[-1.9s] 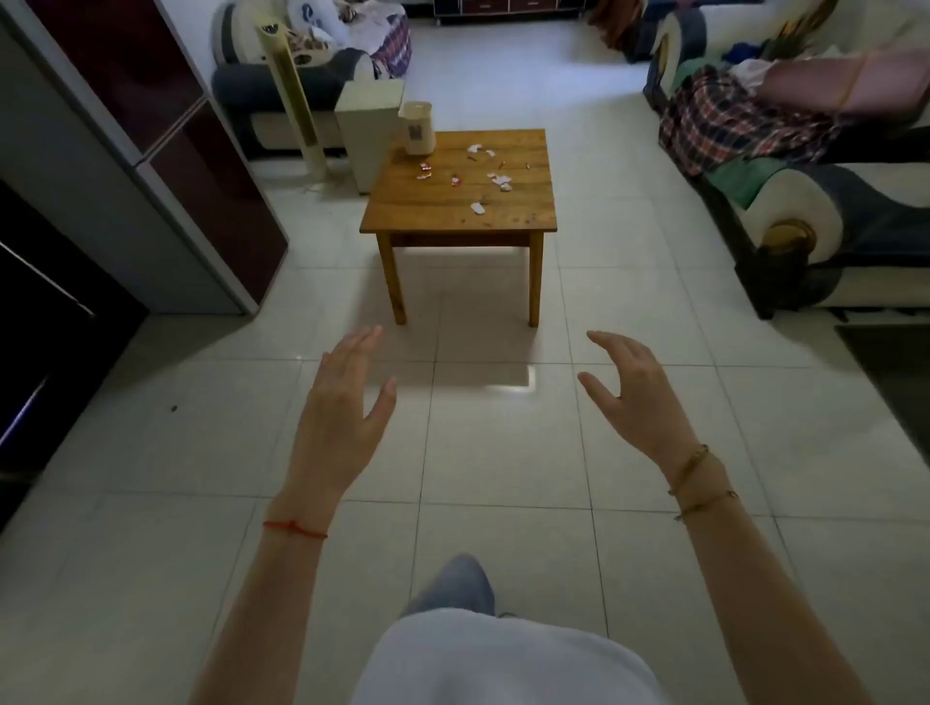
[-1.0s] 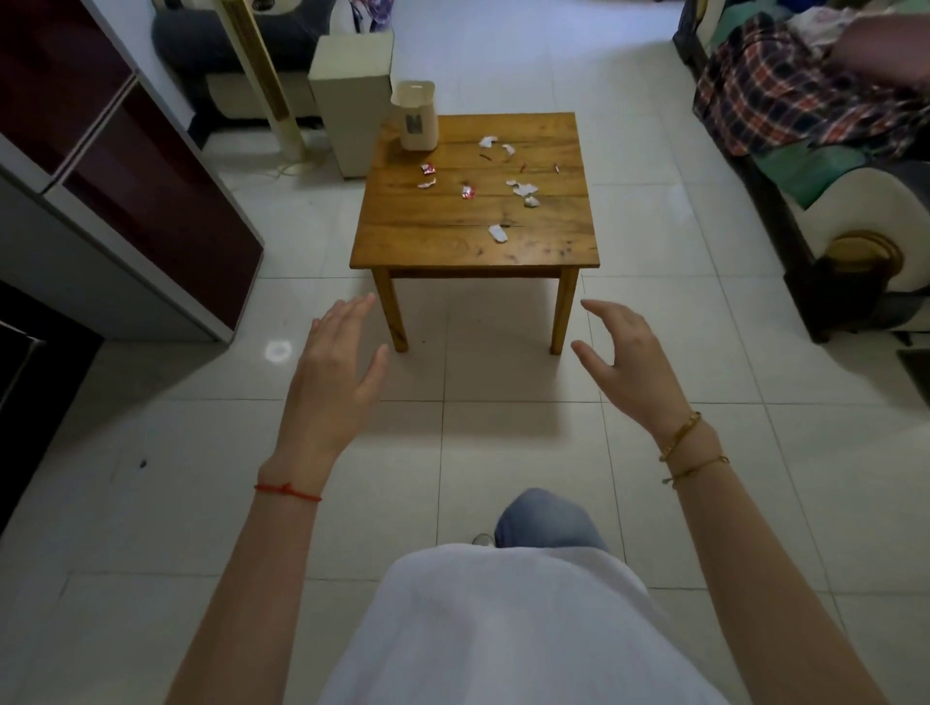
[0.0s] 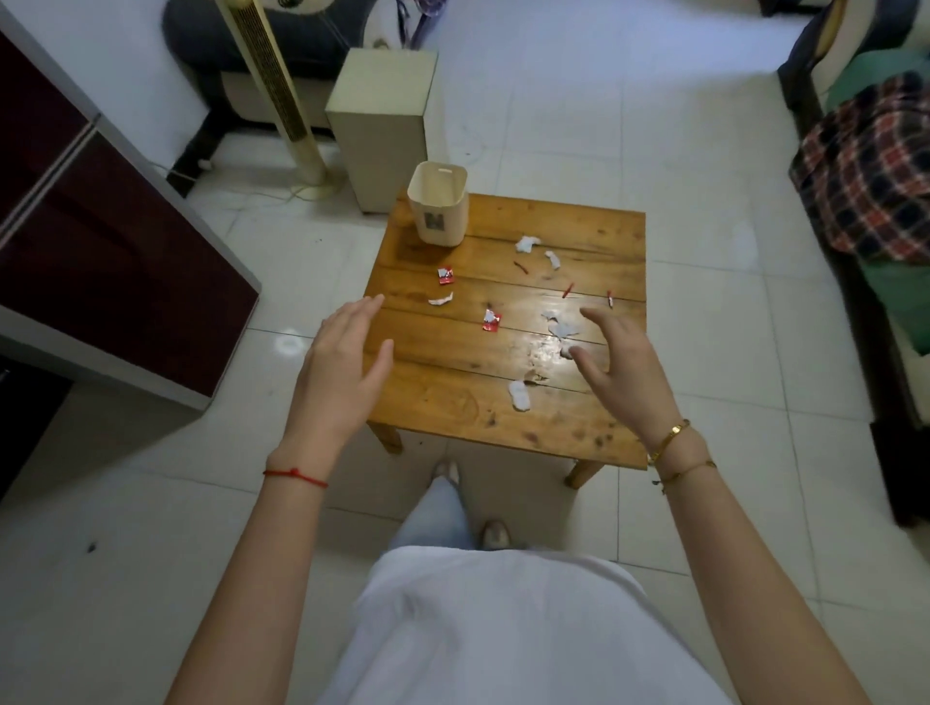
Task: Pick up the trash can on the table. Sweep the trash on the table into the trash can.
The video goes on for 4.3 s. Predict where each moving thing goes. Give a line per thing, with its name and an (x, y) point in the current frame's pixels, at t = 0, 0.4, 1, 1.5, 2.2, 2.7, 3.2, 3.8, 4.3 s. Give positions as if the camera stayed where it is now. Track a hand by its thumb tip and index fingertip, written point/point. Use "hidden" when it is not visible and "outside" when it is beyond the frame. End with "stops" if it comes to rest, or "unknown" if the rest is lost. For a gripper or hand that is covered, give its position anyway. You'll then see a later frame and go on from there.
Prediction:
small cream plastic trash can: (439, 204) (439, 204) (439, 204) (437, 203) (451, 281) (493, 430) (496, 482) stops
flat white paper piece: (519, 394) (519, 394) (519, 394) (519, 394) (519, 394) (519, 394) (519, 394) (506, 407) (503, 492)
left hand: (387, 340)/(379, 294) (396, 217)/(386, 190) (412, 179)/(398, 174) (414, 197)/(415, 198) (418, 275)/(426, 277) (452, 429)/(460, 424) (462, 486)/(467, 489) (473, 489)/(480, 490) (474, 481)/(480, 478)
right hand: (574, 347)/(584, 312) (540, 251)/(549, 228) (508, 187)/(518, 174) (506, 219)/(513, 206) (536, 291)/(542, 276) (546, 374)/(546, 352) (527, 393)/(528, 371) (515, 427)/(507, 402) (546, 384)/(551, 362)

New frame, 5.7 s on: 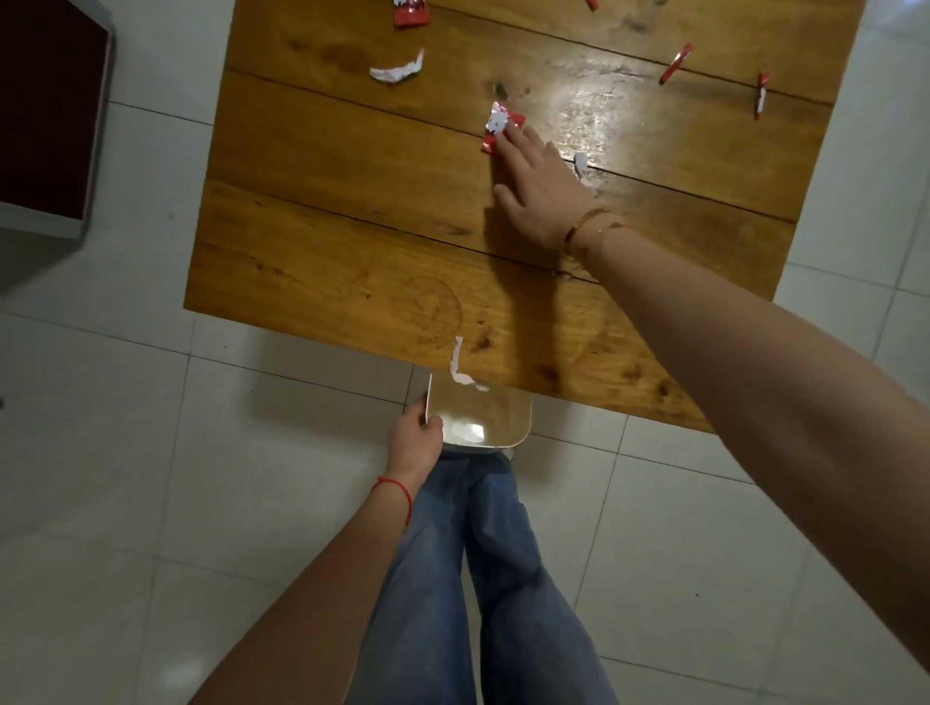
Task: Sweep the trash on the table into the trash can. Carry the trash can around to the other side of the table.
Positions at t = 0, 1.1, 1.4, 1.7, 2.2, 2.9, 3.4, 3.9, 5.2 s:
small cream plastic trash can: (480, 414) (478, 418) (469, 427) (476, 460) (538, 569) outside outside outside outside
red candy wrapper: (501, 126) (480, 421) (485, 435) (485, 481) (531, 602) outside outside outside outside
left hand: (432, 420)/(441, 397) (431, 423)/(443, 408) (438, 440)/(444, 430) (435, 488)/(438, 470) (468, 598)/(472, 565) outside outside outside outside
right hand: (500, 185)/(504, 135) (540, 257)/(551, 205) (497, 442)/(486, 403) (520, 476)/(514, 439) (652, 645)/(671, 586) outside outside outside outside

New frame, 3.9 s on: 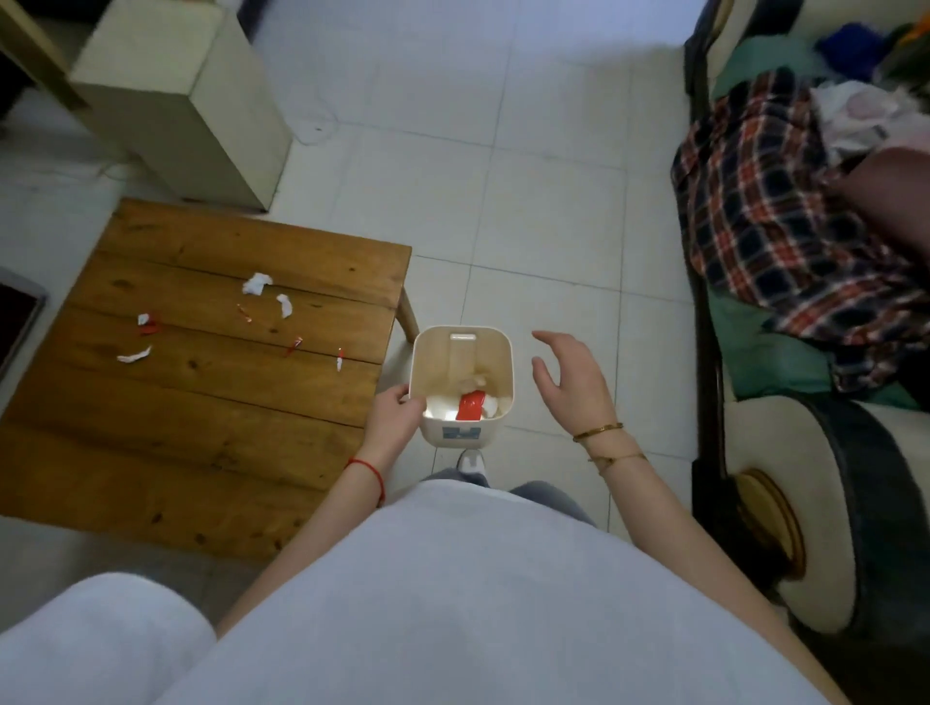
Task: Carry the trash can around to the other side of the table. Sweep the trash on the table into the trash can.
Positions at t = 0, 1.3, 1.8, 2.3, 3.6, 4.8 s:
small cream plastic trash can: (462, 384) (420, 360) (413, 371) (410, 360) (409, 345) (417, 359)
red candy wrapper: (471, 406) (433, 357) (423, 367) (416, 354) (410, 342) (433, 354)
red and white wrapper strip: (339, 359) (339, 359) (339, 359) (404, 357) hidden hidden
left hand: (421, 400)/(427, 390) (426, 388)/(422, 386) (420, 395)/(416, 392) (413, 383)/(411, 378) (406, 370)/(401, 369) (423, 379)/(419, 375)
right hand: (537, 359)/(537, 334) (351, 301)/(323, 298) (322, 337)/(291, 337) (392, 331)/(378, 344) (281, 283)/(253, 269) (417, 343)/(402, 351)

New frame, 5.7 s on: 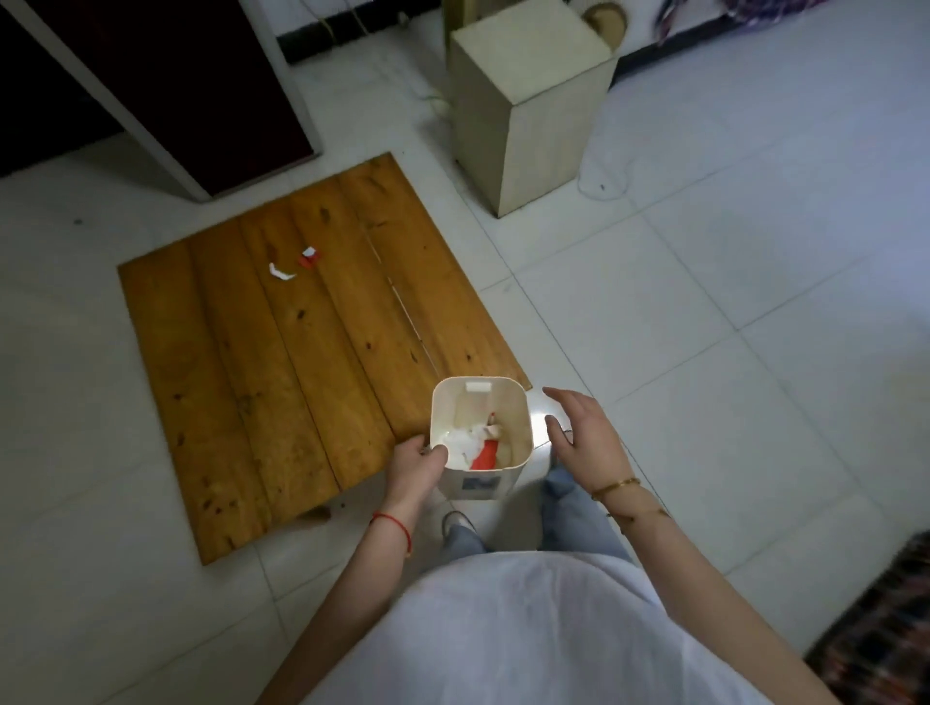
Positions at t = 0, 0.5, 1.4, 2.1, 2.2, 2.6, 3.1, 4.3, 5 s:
small cream plastic trash can: (480, 433) (617, 284) (542, 48) outside outside outside (185, 13) (204, 111) (254, 178)
red candy wrapper: (485, 455) (630, 303) (558, 61) outside outside outside (197, 7) (199, 105) (252, 175)
crumpled white tissue: (462, 445) (618, 286) hidden hidden hidden hidden hidden hidden hidden
left hand: (442, 452)/(450, 446) (577, 303)/(576, 296) (522, 72)/(516, 77) outside outside outside (208, 21)/(213, 43) (224, 95)/(238, 116) (270, 164)/(278, 178)
right hand: (549, 416)/(545, 389) (714, 267)/(704, 247) (598, 6)/outside outside outside outside outside (164, 148)/(171, 169) (264, 236)/(274, 255)

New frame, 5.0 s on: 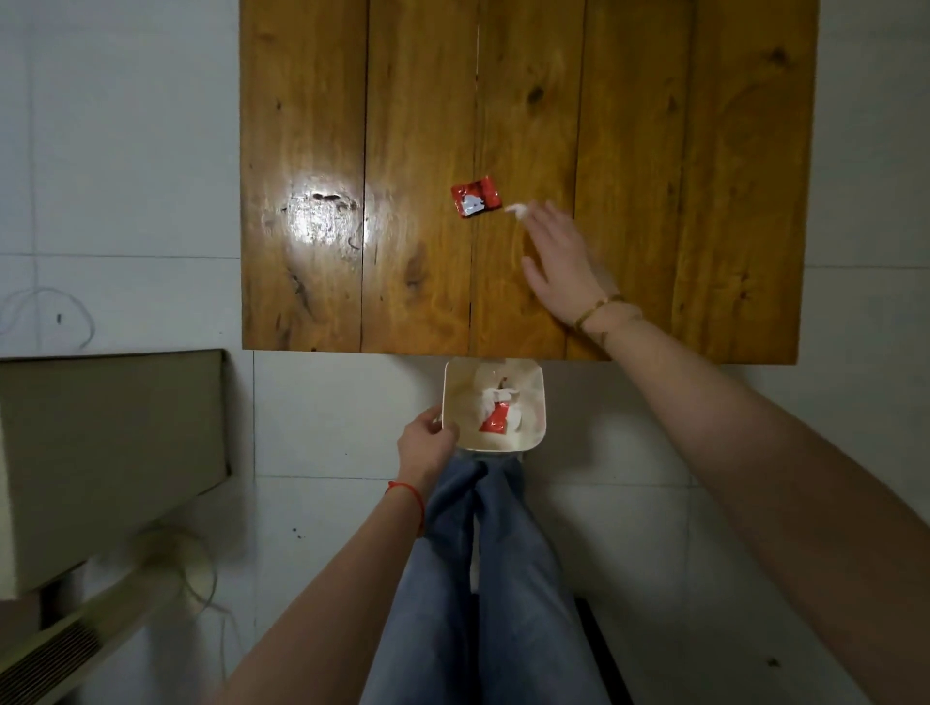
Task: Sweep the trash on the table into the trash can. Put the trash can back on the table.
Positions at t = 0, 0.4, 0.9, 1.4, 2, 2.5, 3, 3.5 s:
small cream plastic trash can: (494, 407) (489, 402) (486, 403) (485, 435) (528, 313) (573, 23) (535, 14) (532, 28)
red candy wrapper: (496, 417) (496, 411) (490, 416) (493, 452) (541, 350) (583, 71) (546, 46) (542, 46)
red candy wrapper: (475, 196) (475, 196) (461, 256) (470, 433) (492, 315) (543, 54) (516, 24) (516, 17)
left hand: (456, 425)/(456, 408) (450, 424)/(451, 401) (444, 428)/(440, 406) (445, 456)/(442, 437) (444, 355)/(453, 346) (501, 48)/(491, 70) (471, 44)/(472, 54) (467, 29)/(446, 22)
right hand: (525, 256)/(524, 212) (503, 366)/(487, 334) (472, 286)/(467, 253) (517, 430)/(504, 401) (707, 340)/(701, 287) (735, 119)/(732, 88) (666, 61)/(667, 36) (668, 68)/(673, 39)

